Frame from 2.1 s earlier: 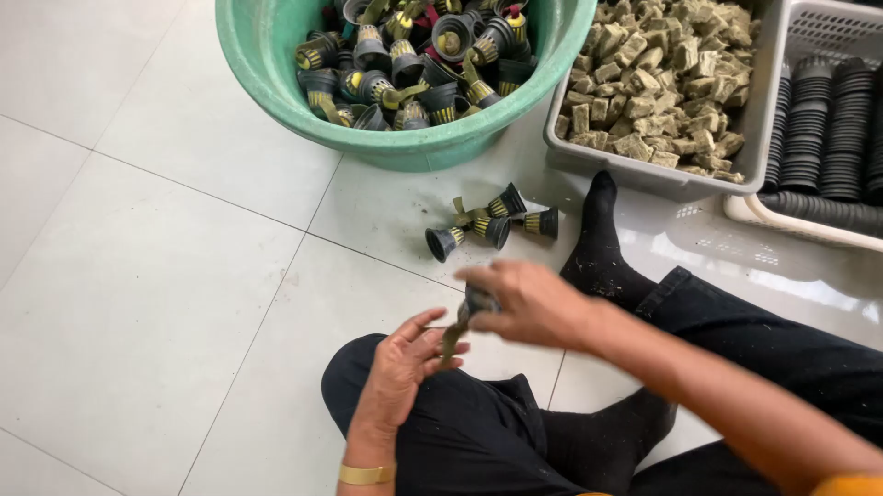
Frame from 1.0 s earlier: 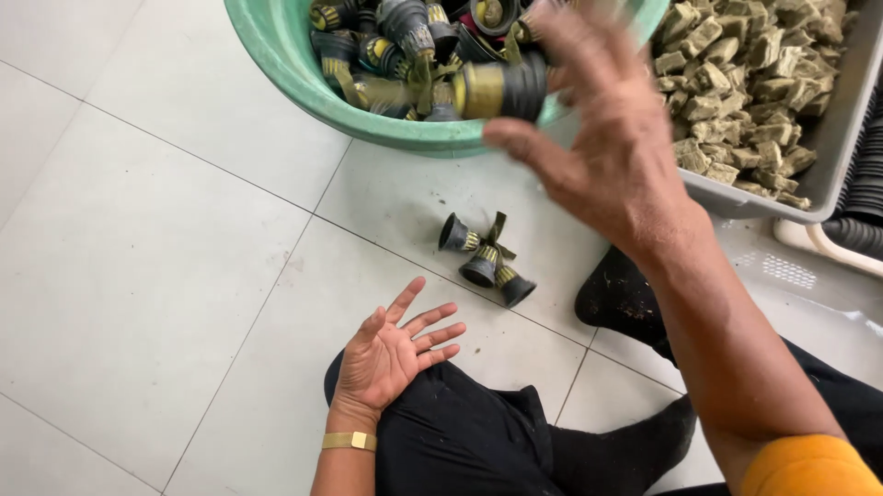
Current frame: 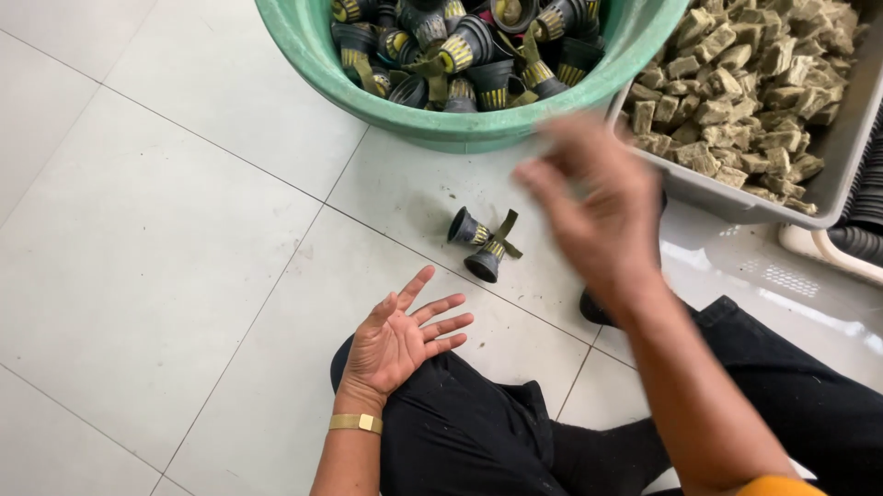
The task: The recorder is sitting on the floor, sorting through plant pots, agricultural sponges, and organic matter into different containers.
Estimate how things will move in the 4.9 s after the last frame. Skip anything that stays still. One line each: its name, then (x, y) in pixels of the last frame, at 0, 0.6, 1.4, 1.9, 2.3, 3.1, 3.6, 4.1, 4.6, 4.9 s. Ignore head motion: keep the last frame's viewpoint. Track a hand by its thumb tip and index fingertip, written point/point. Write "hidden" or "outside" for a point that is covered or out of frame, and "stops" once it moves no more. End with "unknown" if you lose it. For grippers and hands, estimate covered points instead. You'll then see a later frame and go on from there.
black net pot with yellow sponge: (466, 229) (476, 252) (481, 277) (520, 337) (525, 343) (588, 29) hidden hidden hidden hidden
black net pot with yellow sponge: (486, 262) (498, 305) (491, 273) (528, 333) (534, 339) (668, 27) hidden hidden hidden hidden
left hand: (389, 291)/(433, 268) (387, 296)/(432, 272) (394, 294)/(435, 274) (401, 284)/(436, 264) (403, 286)/(433, 266) (408, 273)/(428, 263) (470, 290)/(506, 259) (483, 285)/(482, 271) (343, 284)/(340, 259) (336, 345)/(293, 323)
right hand: (524, 167)/(532, 137) (513, 295)/(497, 285) (477, 300)/(476, 261) (517, 353)/(519, 336) (522, 363)/(527, 350) (631, 97)/(676, 33) (536, 297)/(518, 308) (763, 344)/(603, 267) (567, 326)/(571, 308) (533, 377)/(518, 366)

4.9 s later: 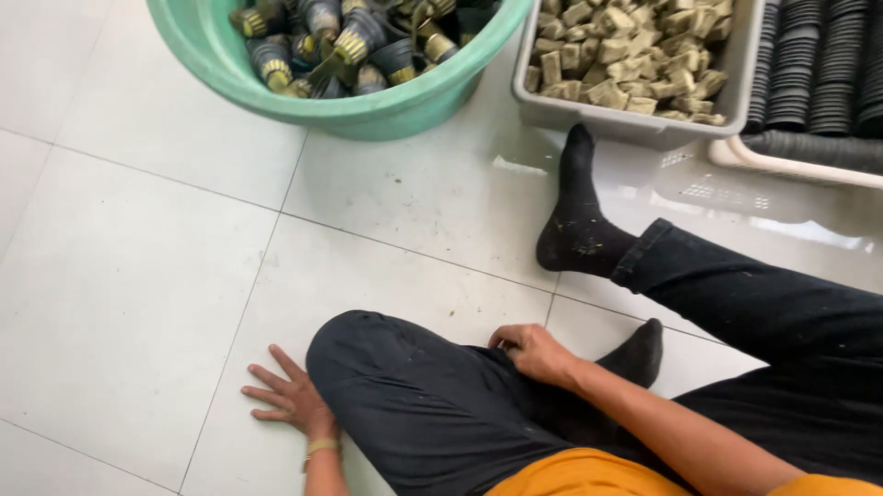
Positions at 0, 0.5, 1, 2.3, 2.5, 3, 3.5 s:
left hand: (320, 367)/(272, 355) (327, 379)/(263, 372) (307, 367)/(265, 362) (302, 365)/(259, 363) (298, 376)/(257, 365) (294, 379)/(250, 375) (296, 366)/(254, 363)
right hand: (509, 353)/(493, 347) (543, 276)/(571, 235) (511, 353)/(526, 292) (516, 288)/(512, 270) (505, 315)/(501, 280) (431, 424)/(405, 374) (636, 236)/(696, 224)

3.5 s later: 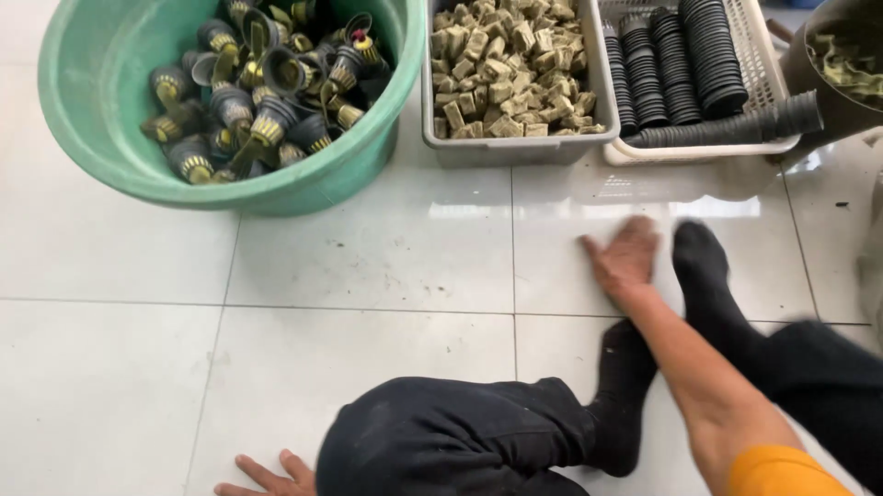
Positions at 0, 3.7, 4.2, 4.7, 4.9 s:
left hand: (285, 447)/(238, 455) (267, 446)/(223, 450) unknown
right hand: (586, 238)/(633, 216) (634, 230)/(663, 194) (671, 278)/(669, 235) (840, 164)/(817, 197) (833, 175)/(785, 181)

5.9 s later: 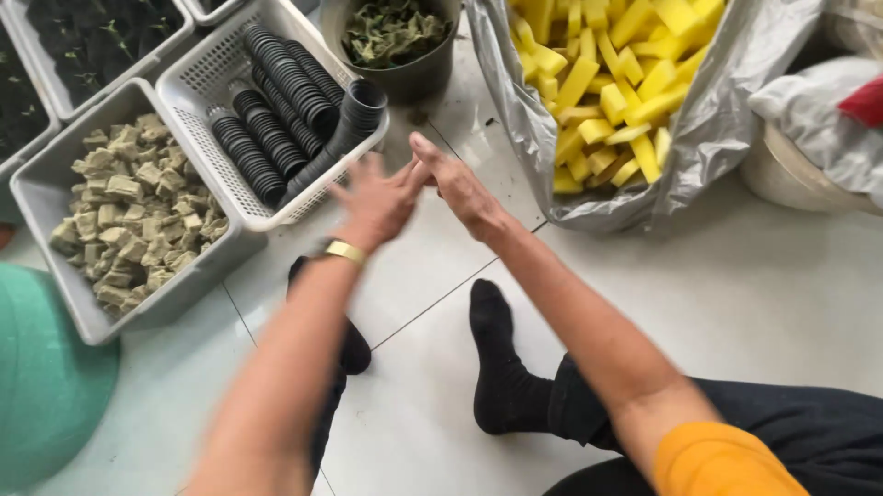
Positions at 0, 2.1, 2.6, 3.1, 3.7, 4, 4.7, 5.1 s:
round dark pot of green fabric strips: (393, 36) (393, 36) (393, 36) (393, 36) (393, 36) (393, 36) (389, 65) (355, 76)

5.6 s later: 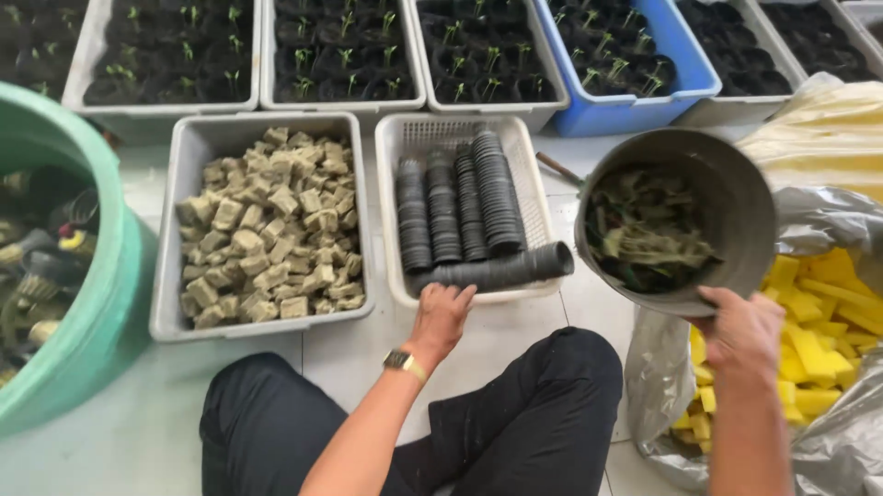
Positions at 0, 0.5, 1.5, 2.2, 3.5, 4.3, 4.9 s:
round dark pot of green fabric strips: (676, 220) (430, 361) (436, 364) stops
bunch of green fabric strips: hidden hidden hidden (442, 355) (463, 353) (458, 358) (456, 361)
left hand: (472, 303)/(477, 286) (364, 340)/(369, 341) (368, 345)/(350, 321) (413, 345)/(415, 336) (455, 348)/(460, 351) (448, 343)/(453, 344) (444, 343)/(449, 343)
right hand: (706, 285)/(725, 285) (510, 366)/(497, 361) (542, 290)/(546, 293) (479, 338)/(472, 338) (480, 339)/(480, 335) (482, 331)/(481, 335) (463, 351)/(463, 342)

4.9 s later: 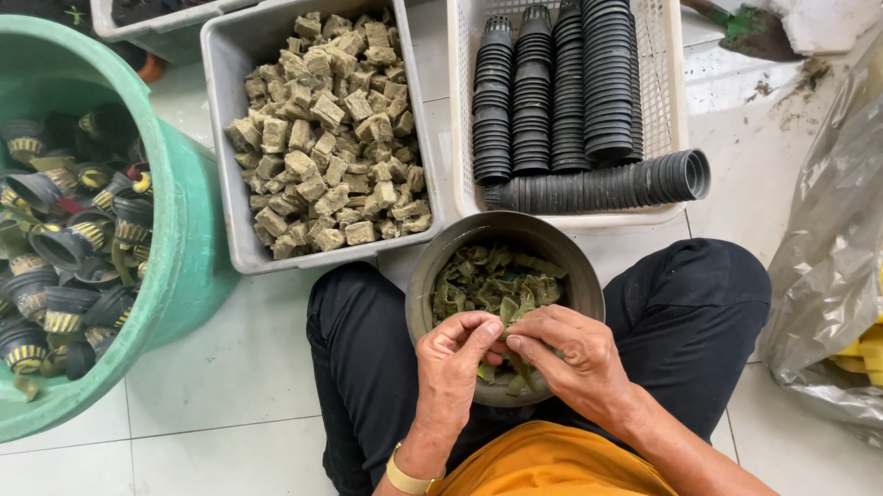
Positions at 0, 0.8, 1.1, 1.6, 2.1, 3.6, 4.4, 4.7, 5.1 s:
bunch of green fabric strips: (508, 350) (520, 343) (509, 348) (502, 346) (519, 338) (499, 333) (486, 317) (498, 315) (489, 317)
left hand: (493, 323)/(500, 320) (501, 323)/(509, 322) (485, 317)/(491, 315) (486, 314)/(487, 307) (503, 327)/(505, 311) (486, 316)/(485, 313) (466, 305)/(468, 302) (503, 326)/(505, 323) (487, 320)/(486, 320)
right hand: (516, 340)/(515, 329) (527, 324)/(523, 314) (545, 312)/(541, 308) (539, 316)/(547, 313) (532, 327)/(529, 319) (541, 316)/(543, 303) (530, 328)/(530, 309) (531, 329)/(530, 322) (552, 311)/(557, 303)

